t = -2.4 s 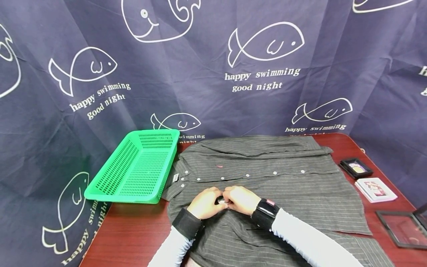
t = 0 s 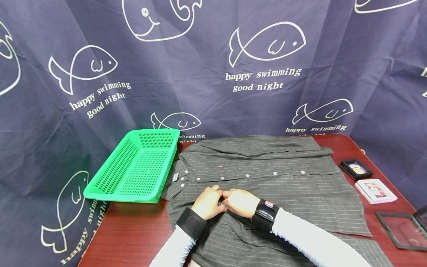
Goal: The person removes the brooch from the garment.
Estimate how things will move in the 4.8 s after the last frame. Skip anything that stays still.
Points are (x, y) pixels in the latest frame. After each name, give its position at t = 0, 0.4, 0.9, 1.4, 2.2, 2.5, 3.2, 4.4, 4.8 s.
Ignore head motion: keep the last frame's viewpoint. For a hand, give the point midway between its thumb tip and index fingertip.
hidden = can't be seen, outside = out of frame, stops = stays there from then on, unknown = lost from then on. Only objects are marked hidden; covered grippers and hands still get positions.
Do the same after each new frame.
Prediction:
left hand: (228, 205) (229, 205) (229, 205) (229, 204) (229, 203) (229, 201) (229, 196) (223, 197) (223, 196)
right hand: (231, 208) (231, 208) (231, 209) (232, 207) (233, 207) (233, 206) (232, 203) (234, 198) (234, 198)

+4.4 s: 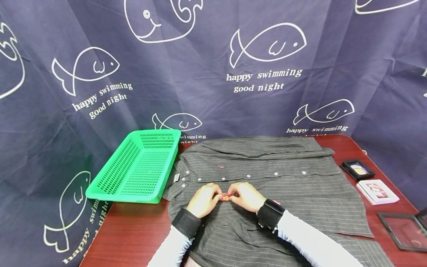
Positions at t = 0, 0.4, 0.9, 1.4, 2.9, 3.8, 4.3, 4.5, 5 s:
round red brooch: (225, 197) (226, 197) (225, 195) (225, 196) (227, 197) (238, 170) (243, 166) (245, 164) (244, 162)
left hand: (224, 197) (224, 196) (226, 197) (225, 202) (224, 202) (224, 201) (227, 194) (227, 185) (231, 172)
right hand: (235, 198) (235, 198) (236, 197) (236, 198) (237, 197) (248, 171) (253, 167) stops

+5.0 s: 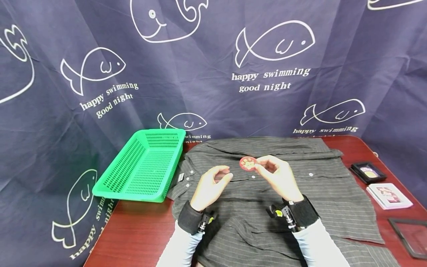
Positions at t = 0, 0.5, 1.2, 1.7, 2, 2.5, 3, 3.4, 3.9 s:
round red brooch: (248, 163) (245, 166) (238, 174) (236, 175) (235, 176) (235, 176) (237, 176) (239, 177) (240, 179)
right hand: (259, 166) (256, 170) (249, 177) (248, 178) (246, 178) (247, 175) (249, 173) (245, 174) (243, 177)

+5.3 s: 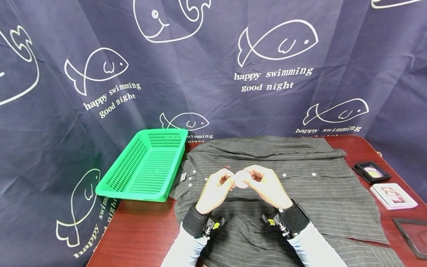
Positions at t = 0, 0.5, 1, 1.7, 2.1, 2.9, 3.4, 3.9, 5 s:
round red brooch: (243, 179) (243, 180) (243, 180) (242, 179) (238, 177) (233, 177) (235, 177) (239, 177) (296, 173)
left hand: (240, 180) (240, 181) (241, 181) (239, 180) (235, 179) (231, 178) (233, 178) (237, 178) (236, 193)
right hand: (245, 177) (245, 178) (246, 178) (246, 177) (251, 173) (244, 180) (245, 180) (251, 179) (308, 177)

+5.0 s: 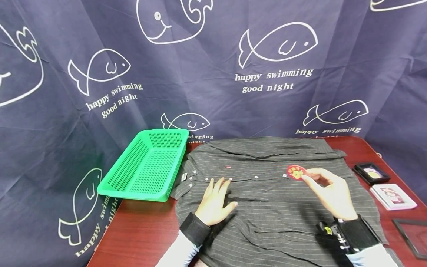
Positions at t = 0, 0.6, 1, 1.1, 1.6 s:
round red brooch: (296, 173) (331, 178) (362, 185) (366, 187) hidden
left hand: (237, 193) (237, 204) (237, 208) (237, 208) unknown
right hand: (308, 177) (342, 183) (374, 189) (379, 190) unknown

